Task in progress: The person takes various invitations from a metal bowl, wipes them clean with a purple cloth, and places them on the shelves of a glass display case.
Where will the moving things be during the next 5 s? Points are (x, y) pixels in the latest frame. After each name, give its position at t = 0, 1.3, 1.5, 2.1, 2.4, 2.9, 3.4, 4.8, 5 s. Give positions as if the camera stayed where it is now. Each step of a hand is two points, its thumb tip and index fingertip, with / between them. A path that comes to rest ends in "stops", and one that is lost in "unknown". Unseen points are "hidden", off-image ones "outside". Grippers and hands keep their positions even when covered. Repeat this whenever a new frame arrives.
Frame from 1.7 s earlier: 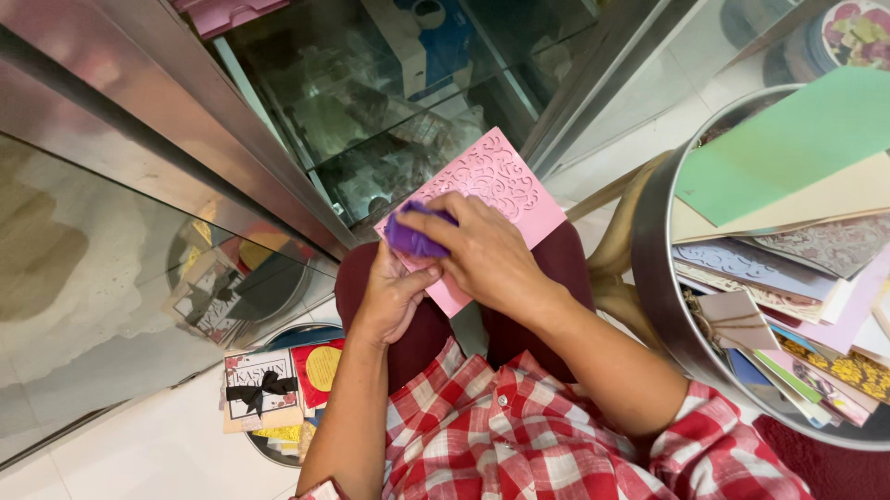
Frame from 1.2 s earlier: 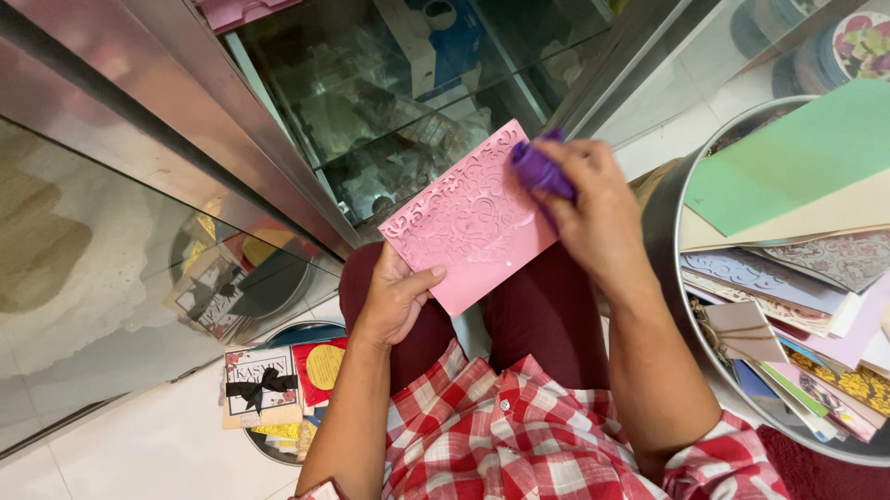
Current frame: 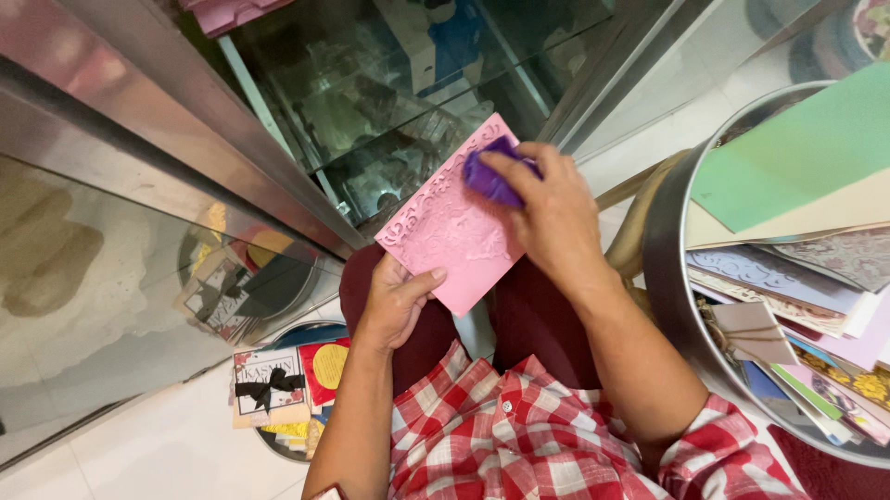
pink lace-cut invitation: (456, 215) (467, 205) (463, 214) (449, 188) (455, 133) (417, 71) (421, 44) (403, 28) (403, 28)
rolled purple cloth: (496, 174) (446, 258) (492, 210) (570, 195) (567, 205) (531, 159) (517, 173) (720, 292) (733, 293)
left hand: (446, 280)/(431, 244) (444, 280)/(429, 248) (443, 278)/(428, 240) (417, 238)/(394, 187) (393, 140)/(352, 78) (397, 120)/(344, 94) (392, 82)/(337, 50) (770, 219)/(798, 173) (770, 231)/(812, 179)
right hand: (504, 215)/(480, 166) (453, 293)/(435, 252) (496, 250)/(481, 203) (542, 193)/(569, 147) (541, 194)/(550, 171) (521, 142)/(535, 142) (505, 151)/(515, 145) (685, 316)/(748, 254) (705, 311)/(766, 251)

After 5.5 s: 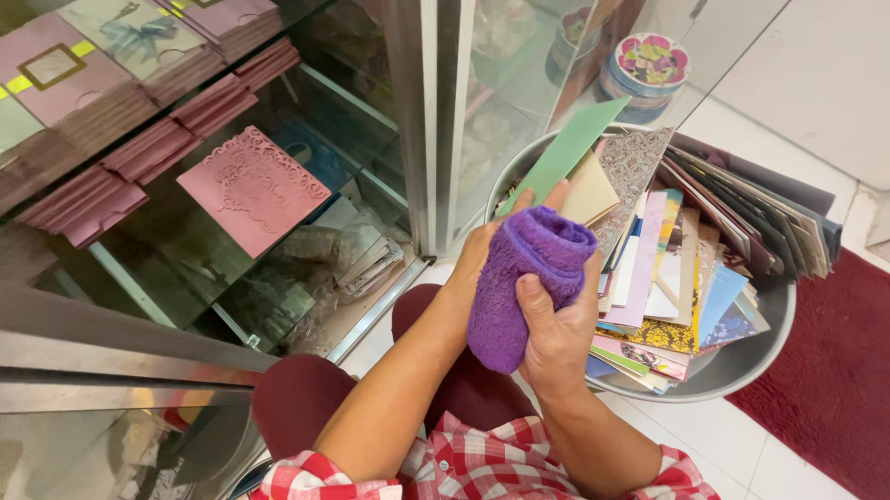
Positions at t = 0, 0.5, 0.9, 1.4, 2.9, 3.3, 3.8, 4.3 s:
rolled purple cloth: (524, 282) (520, 262) (309, 287) (316, 265) (314, 306) (349, 235) (327, 228) (301, 337)
light green envelope: (563, 153) (454, 155) (352, 199) (347, 243) (313, 244) (249, 186) (244, 182) (286, 205)
left hand: (553, 245)/(548, 184) (410, 244)/(404, 201) (301, 296)/(298, 258) (285, 320)/(285, 285) (264, 324)/(254, 291) (234, 260)/(208, 247) (256, 226)/(221, 225) (235, 380)/(228, 345)
right hand: (527, 282)/(556, 246) (510, 263)/(538, 223) (326, 311)/(304, 271) (325, 292)/(304, 254) (327, 334)/(300, 295) (336, 226)/(342, 200) (320, 208)/(325, 197) (285, 327)/(284, 308)

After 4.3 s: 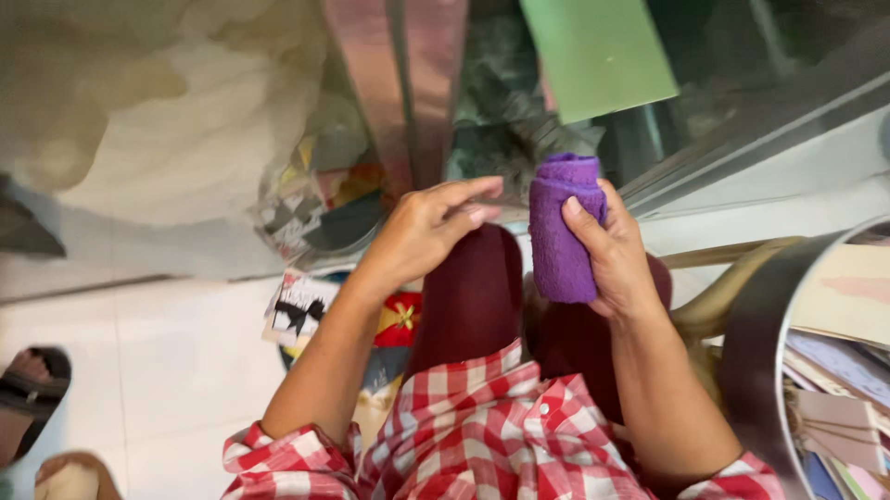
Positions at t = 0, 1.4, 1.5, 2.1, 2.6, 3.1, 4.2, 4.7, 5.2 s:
rolled purple cloth: (566, 229) (416, 279) (414, 281) (423, 281) (434, 278) (485, 271) (865, 353) (827, 338) (814, 365)
small metal bowl of invitations: (348, 340) (340, 335) (338, 337) (340, 331) (332, 336) (255, 370) (544, 345) (571, 324) (578, 323)
white invitation with black bow: (302, 310) (301, 319) (298, 321) (291, 318) (275, 332) (170, 368) (384, 315) (418, 431) (418, 431)
red and gold invitation: (398, 319) (378, 312) (377, 312) (373, 300) (370, 307) (315, 334) (674, 476) (688, 464) (688, 464)
peach invitation with silver bow: hidden (298, 348) (296, 352) (296, 350) (289, 364) (190, 408) (409, 238) (429, 225) (427, 227)
blue lace-cut envelope: hidden (345, 279) (341, 281) (330, 274) (315, 284) (232, 300) (654, 326) (718, 351) (706, 360)
left hand: (481, 220)/(498, 184) (349, 393)/(341, 399) (351, 394)/(343, 401) (365, 388)/(369, 388) (358, 401)/(359, 391) (291, 470)/(278, 440) (411, 412)/(426, 383) (450, 376)/(460, 351) (400, 384)/(411, 343)
right hand: (566, 210)/(567, 190) (406, 269)/(402, 253) (402, 271)/(399, 254) (412, 270)/(408, 254) (422, 268)/(418, 252) (478, 265)/(479, 234) outside (838, 357)/(877, 331) (823, 390)/outside

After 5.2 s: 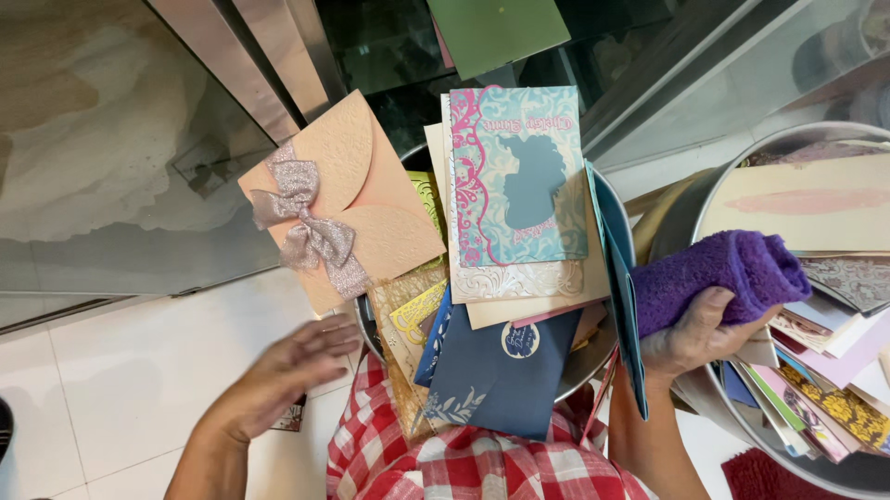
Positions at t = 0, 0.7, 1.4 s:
peach invitation with silver bow: (341, 203) (323, 182) (495, 284)
left hand: (331, 364)/(345, 324) (259, 251)/(223, 212) (442, 310)/(442, 274)

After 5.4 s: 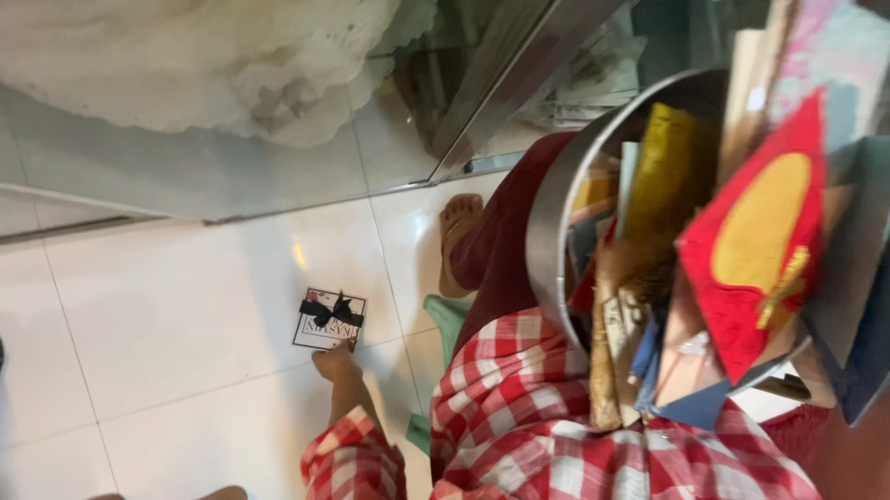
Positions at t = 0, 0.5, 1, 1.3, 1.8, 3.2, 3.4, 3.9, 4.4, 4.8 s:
rolled purple cloth: hidden outside (889, 253) (881, 253) outside outside outside outside outside outside
white invitation with black bow: (330, 321) (343, 217) (694, 201) (782, 230) (785, 249) stops
blue lace-cut envelope: (841, 299) (841, 299) (841, 299) (841, 299) (841, 299) (813, 68) (768, 88) outside outside outside
left hand: (352, 342)/(333, 352) (359, 286)/(344, 283) (661, 293)/(622, 173) (747, 293)/(730, 196) (864, 213)/outside (850, 111)/(831, 65) (840, 96)/(828, 38) outside (836, 33)/outside (874, 20)/outside

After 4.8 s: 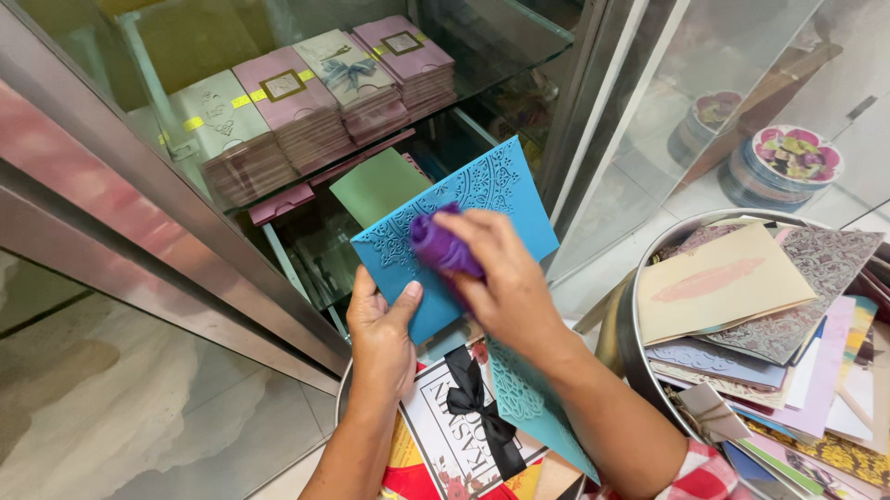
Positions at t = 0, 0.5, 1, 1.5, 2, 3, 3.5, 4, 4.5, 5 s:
rolled purple cloth: (445, 246) (472, 218) (487, 203) (419, 255) (532, 224) (503, 228) (480, 244) (489, 239) (479, 249) (487, 242)
blue lace-cut envelope: (456, 236) (446, 245) (435, 244) (463, 237) (426, 218) (422, 181) (389, 187) (389, 210) (393, 203) (403, 202)
left hand: (416, 286)/(394, 259) (418, 292)/(396, 261) (404, 289)/(383, 257) (424, 284)/(402, 254) (379, 264)/(367, 228) (377, 227)/(332, 210) (385, 235)/(352, 228) (360, 233)/(340, 224) (373, 243)/(355, 226) (397, 256)/(380, 230)
right hand: (448, 273)/(441, 222) (470, 248)/(474, 195) (482, 227)/(487, 175) (427, 284)/(417, 234) (506, 225)/(520, 177) (485, 216)/(500, 207) (460, 227)/(479, 218) (472, 222)/(484, 219) (457, 241)/(466, 226) (464, 235)/(475, 214)

